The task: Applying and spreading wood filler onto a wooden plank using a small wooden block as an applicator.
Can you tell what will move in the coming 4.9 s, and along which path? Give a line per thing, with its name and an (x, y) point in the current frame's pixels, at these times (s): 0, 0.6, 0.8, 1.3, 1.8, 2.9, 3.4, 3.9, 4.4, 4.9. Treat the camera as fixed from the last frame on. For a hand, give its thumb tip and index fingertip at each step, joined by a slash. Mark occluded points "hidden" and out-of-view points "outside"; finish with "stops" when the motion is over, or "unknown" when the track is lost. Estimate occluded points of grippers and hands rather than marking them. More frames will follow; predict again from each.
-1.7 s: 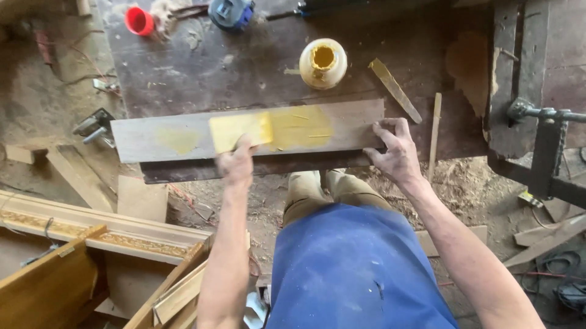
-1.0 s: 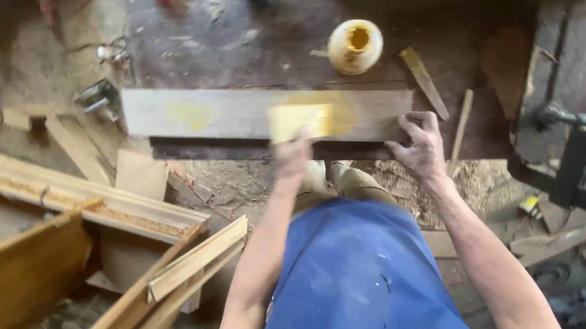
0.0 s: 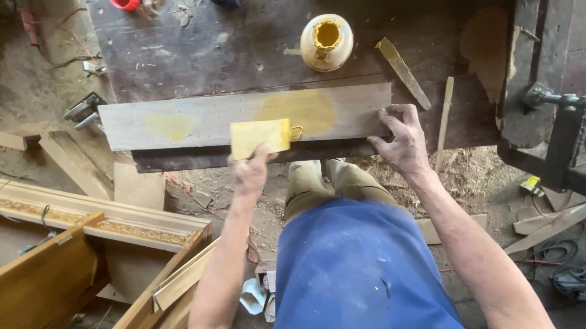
pale yellow rectangular filler spreader: (260, 138) (307, 167) (290, 163) (301, 131) (344, 149) (343, 168) (361, 154) (320, 148) (349, 138) (335, 130)
left hand: (276, 143)/(274, 137) (300, 172)/(309, 162) (281, 161)/(283, 158) (311, 140)/(306, 133) (334, 153)/(342, 139) (331, 175)/(342, 158) (351, 165)/(359, 145) (306, 151)/(316, 137) (339, 149)/(353, 129) (328, 130)/(341, 119)
right hand: (370, 137)/(379, 112) (369, 138)/(379, 112) (371, 140)/(380, 114) (369, 142)/(378, 117) (359, 146)/(363, 129) (362, 148)/(369, 134) (368, 148)/(372, 134) (364, 148)/(374, 138) (368, 149)/(377, 135) (351, 141)/(338, 120)

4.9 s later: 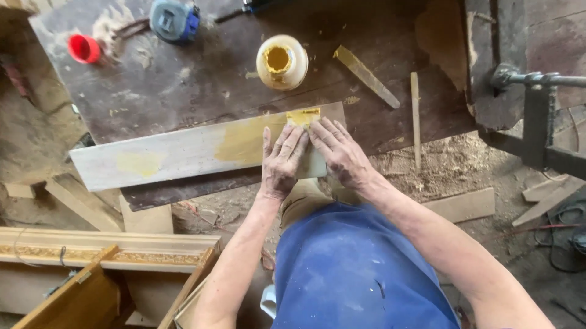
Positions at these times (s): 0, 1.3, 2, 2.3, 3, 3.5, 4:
pale yellow rectangular filler spreader: (307, 143) (310, 161) (330, 142) (324, 146) (326, 148) (317, 138) (354, 144)
left hand: (299, 146)/(308, 134) (300, 163)/(307, 147) (314, 147)/(323, 129) (315, 144)/(324, 129) (314, 153)/(327, 136) (301, 154)/(311, 131) (337, 157)/(348, 139)
right hand: (326, 150)/(309, 133) (316, 149)/(313, 148) (339, 137)/(327, 129) (335, 135)/(325, 130) (338, 143)/(327, 136) (334, 156)/(343, 134) (348, 151)/(355, 141)

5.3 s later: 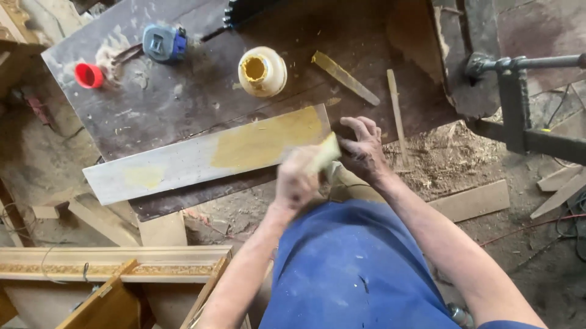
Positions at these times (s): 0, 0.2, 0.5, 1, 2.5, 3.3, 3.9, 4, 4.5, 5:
pale yellow rectangular filler spreader: (323, 154) (294, 125) (269, 131) (321, 157) (314, 134) (312, 166) (296, 189) (286, 201) (257, 148) (266, 145)
left hand: (313, 164)/(320, 152) (297, 136)/(295, 131) (278, 140)/(276, 136) (307, 160)/(321, 148) (314, 159)/(313, 135) (306, 167)/(313, 156) (287, 188)/(299, 180) (277, 189)/(287, 182) (267, 157)/(263, 150) (276, 154)/(278, 147)

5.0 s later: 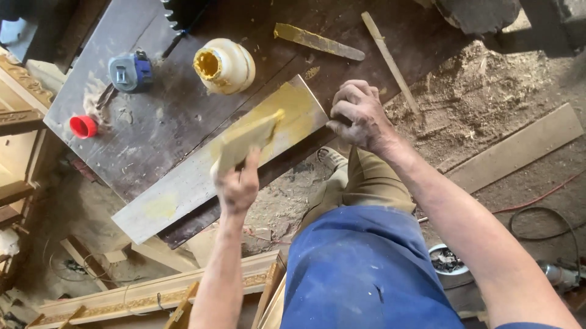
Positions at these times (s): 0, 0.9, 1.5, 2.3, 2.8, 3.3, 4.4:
pale yellow rectangular filler spreader: (247, 140) (220, 161) (280, 167) (284, 175) (225, 169) (261, 131) (284, 163)
left hand: (261, 146)/(261, 138) (232, 165)/(222, 155) (272, 164)/(271, 153) (272, 182)/(279, 167) (236, 172)/(227, 163) (280, 140)/(270, 136) (270, 169)/(277, 156)
right hand: (330, 122)/(332, 116) (326, 124)/(326, 113) (324, 125)/(319, 112) (294, 169)/(288, 167) (325, 122)/(323, 95) (333, 124)/(318, 100) (290, 164)/(272, 157)

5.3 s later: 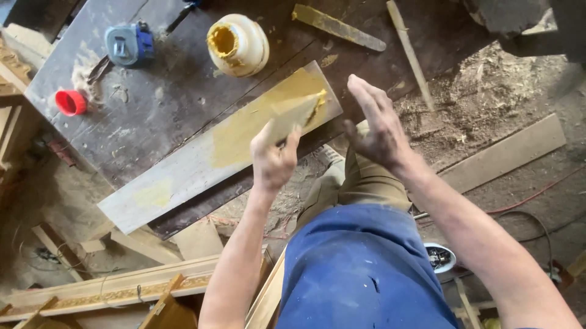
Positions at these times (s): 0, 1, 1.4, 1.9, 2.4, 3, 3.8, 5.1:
pale yellow rectangular filler spreader: (295, 115) (324, 140) (317, 141) (343, 140) (316, 137) (336, 127) (313, 125) (234, 129)
left hand: (305, 125)/(304, 118) (311, 144)/(322, 130) (303, 142)/(313, 130) (329, 143)/(334, 129) (300, 141)/(306, 127) (326, 131)/(327, 123) (309, 137)/(309, 124) (242, 132)/(236, 130)
right hand: (343, 119)/(346, 84) (334, 139)/(326, 133) (325, 138)/(316, 131) (346, 131)/(337, 127) (320, 130)/(310, 124) (347, 124)/(338, 125) (323, 114)/(313, 116) (326, 63)/(302, 42)

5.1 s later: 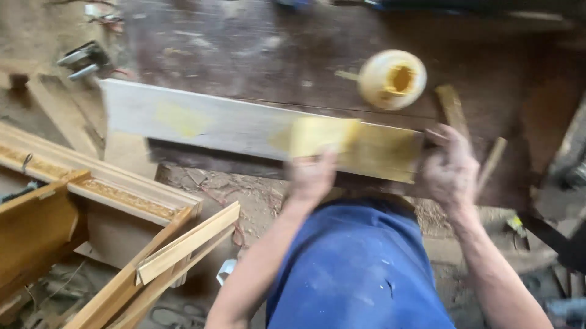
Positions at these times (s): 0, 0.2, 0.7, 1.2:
pale yellow rectangular filler spreader: (323, 137) (344, 146) (240, 165) (226, 172)
left hand: (329, 146)/(322, 138) (336, 157)/(332, 164) (225, 170)/(233, 160) (210, 175)/(220, 165)
right hand: (439, 153)/(438, 125) (438, 162)/(438, 131) (260, 178)/(235, 163) (241, 184)/(219, 166)

